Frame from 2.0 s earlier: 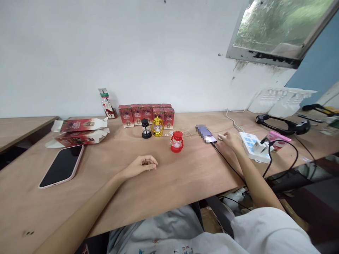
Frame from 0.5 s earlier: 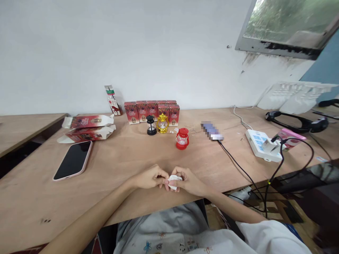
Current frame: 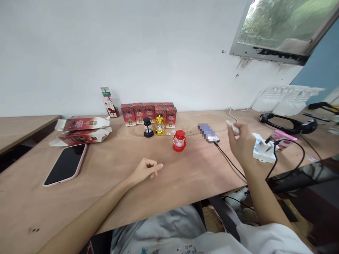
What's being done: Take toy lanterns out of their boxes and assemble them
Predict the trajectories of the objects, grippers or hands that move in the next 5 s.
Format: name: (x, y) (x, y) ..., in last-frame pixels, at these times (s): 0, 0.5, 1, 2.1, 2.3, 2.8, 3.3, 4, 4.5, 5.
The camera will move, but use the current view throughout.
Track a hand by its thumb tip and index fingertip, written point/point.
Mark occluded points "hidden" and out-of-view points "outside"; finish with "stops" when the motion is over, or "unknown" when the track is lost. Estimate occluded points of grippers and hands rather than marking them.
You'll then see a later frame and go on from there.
crumpled white paper: (234, 128) (219, 130) stops
red toy lantern: (179, 141) (179, 141) (167, 146) (151, 150) (152, 151) (157, 154) (137, 144) (139, 144) (136, 145) (152, 161)
thin wire lantern handle: hidden hidden hidden (172, 144) (170, 147) (173, 148) (159, 150) hidden hidden hidden
left hand: (164, 166)/(154, 176) (155, 152)/(154, 156) (155, 153)/(154, 148) (151, 149)/(145, 150) (151, 149)/(145, 151) (156, 153)/(151, 154) (134, 141)/(132, 146) (133, 145)/(131, 148) (146, 148)/(131, 139) (158, 161)/(157, 151)
right hand: (229, 128)/(231, 126) (183, 138)/(188, 131) (165, 148)/(170, 134) (171, 146)/(169, 151) (174, 143)/(174, 148) (171, 146)/(173, 150) (162, 154)/(162, 158) (183, 135)/(181, 136) (187, 135)/(184, 129) (161, 160)/(159, 160)

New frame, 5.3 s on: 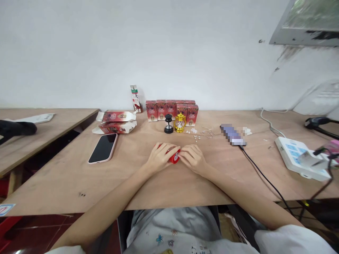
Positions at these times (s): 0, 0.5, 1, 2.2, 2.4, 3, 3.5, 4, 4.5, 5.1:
red toy lantern: (173, 155) (167, 147) (167, 148) (173, 151) (172, 150) (169, 149) (171, 153) (172, 152) stops
left hand: (177, 157)/(179, 148) (171, 153)/(169, 140) (171, 153)/(171, 142) (176, 155)/(177, 143) (175, 154)/(175, 142) (172, 151)/(170, 143) (173, 152)/(174, 145) (175, 155)/(173, 147) (174, 155)/(176, 143) (174, 155)/(176, 142)
right hand: (181, 156)/(178, 156) (196, 136)/(196, 138) (192, 131)/(189, 132) (180, 155)/(179, 158) (181, 153)/(179, 155) (194, 128)/(194, 130) (176, 152)/(175, 152) stops

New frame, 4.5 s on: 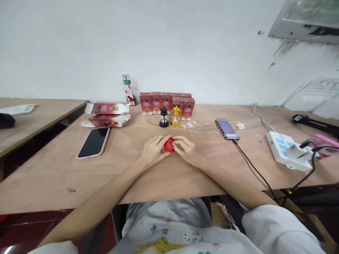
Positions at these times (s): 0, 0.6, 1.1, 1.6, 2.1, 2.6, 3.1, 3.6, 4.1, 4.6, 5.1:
red toy lantern: (168, 145) (168, 145) (168, 145) (168, 144) (168, 143) (168, 142) (165, 140) (159, 138) (159, 137) (144, 124) (149, 117)
small silver button batteries: hidden hidden hidden hidden (172, 142) (175, 146) (178, 149) (204, 131) (196, 132) stops
left hand: (169, 149)/(171, 136) (169, 149)/(171, 136) (169, 150)/(171, 136) (169, 150)/(170, 136) (169, 148)/(169, 136) (167, 148)/(166, 138) (165, 141)/(174, 138) (161, 138)/(170, 135) (159, 139)/(168, 135) (155, 129)/(161, 125) (157, 123)/(164, 115)
right hand: (175, 145)/(172, 145) (174, 146)/(172, 146) (174, 145)/(172, 146) (173, 144)/(172, 145) (173, 142)/(174, 143) (174, 142)/(176, 141) (175, 144)/(173, 142) (205, 128)/(203, 126) (205, 125)/(199, 122) (195, 126)/(193, 123) (185, 159)/(180, 146)

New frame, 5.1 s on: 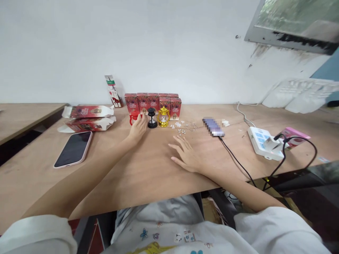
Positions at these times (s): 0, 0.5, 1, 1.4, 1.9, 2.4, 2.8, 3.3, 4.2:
red lantern box: (165, 104) (165, 104) (164, 103) (163, 96) (173, 134) (164, 136) (158, 135) (157, 134) (154, 129)
left hand: (145, 125)/(152, 117) (146, 137)/(148, 136) (147, 140)/(148, 137) (147, 140)/(147, 136) (150, 134)/(151, 133) (157, 141)/(153, 134) (147, 135)/(147, 133) (144, 133)/(146, 133) (143, 133)/(137, 123)
right hand: (173, 159)/(168, 147) (175, 114)/(172, 113) (165, 104)/(165, 101) (163, 93)/(167, 83) (188, 123)/(184, 123) (179, 129)/(175, 124) (183, 128)/(175, 126) (175, 131)/(175, 139) (183, 123)/(182, 126)

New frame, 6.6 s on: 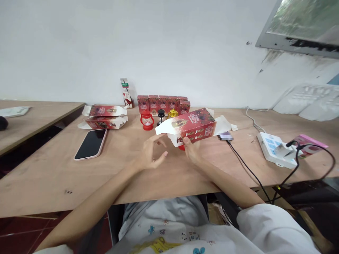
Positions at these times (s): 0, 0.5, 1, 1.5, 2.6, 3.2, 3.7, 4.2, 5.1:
red lantern box: (192, 126) (192, 123) (189, 123) (165, 142) (118, 102) stops
red toy lantern: (182, 147) (182, 147) (182, 147) (182, 147) (184, 137) (171, 143) (165, 140) (167, 144) (160, 137)
thin wire lantern handle: hidden hidden hidden hidden hidden (173, 140) (168, 138) (179, 131) (204, 128)
left hand: (166, 152)/(165, 134) (165, 152)/(172, 144) (161, 145)/(167, 137) (140, 153)/(137, 153) unknown
right hand: (182, 137)/(183, 130) (186, 134)/(187, 125) (187, 132)/(189, 130) (174, 148)/(173, 145) (179, 140)/(180, 130) (169, 147)/(175, 130) (172, 146)/(173, 146) (182, 130)/(182, 134) (206, 127)/(206, 127)

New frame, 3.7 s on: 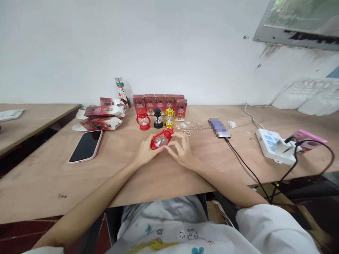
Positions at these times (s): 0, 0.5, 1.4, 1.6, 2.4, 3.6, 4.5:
red toy lantern: (161, 140) (163, 144) (155, 137) (148, 134) (159, 147) (155, 143) (151, 144)
thin wire lantern handle: (164, 138) (175, 130) (201, 127) hidden hidden hidden hidden
left hand: (166, 147)/(161, 136) (166, 152)/(165, 138) (154, 136)/(147, 129) (155, 136)/(144, 125) (164, 149)/(166, 137) (157, 144)/(157, 134) (159, 144)/(161, 139)
right hand: (167, 147)/(168, 146) (178, 130)/(179, 134) (203, 125)/(203, 125) (204, 125)/(204, 124) (164, 148)/(163, 147) (174, 131)/(172, 132) (160, 145)/(162, 146)

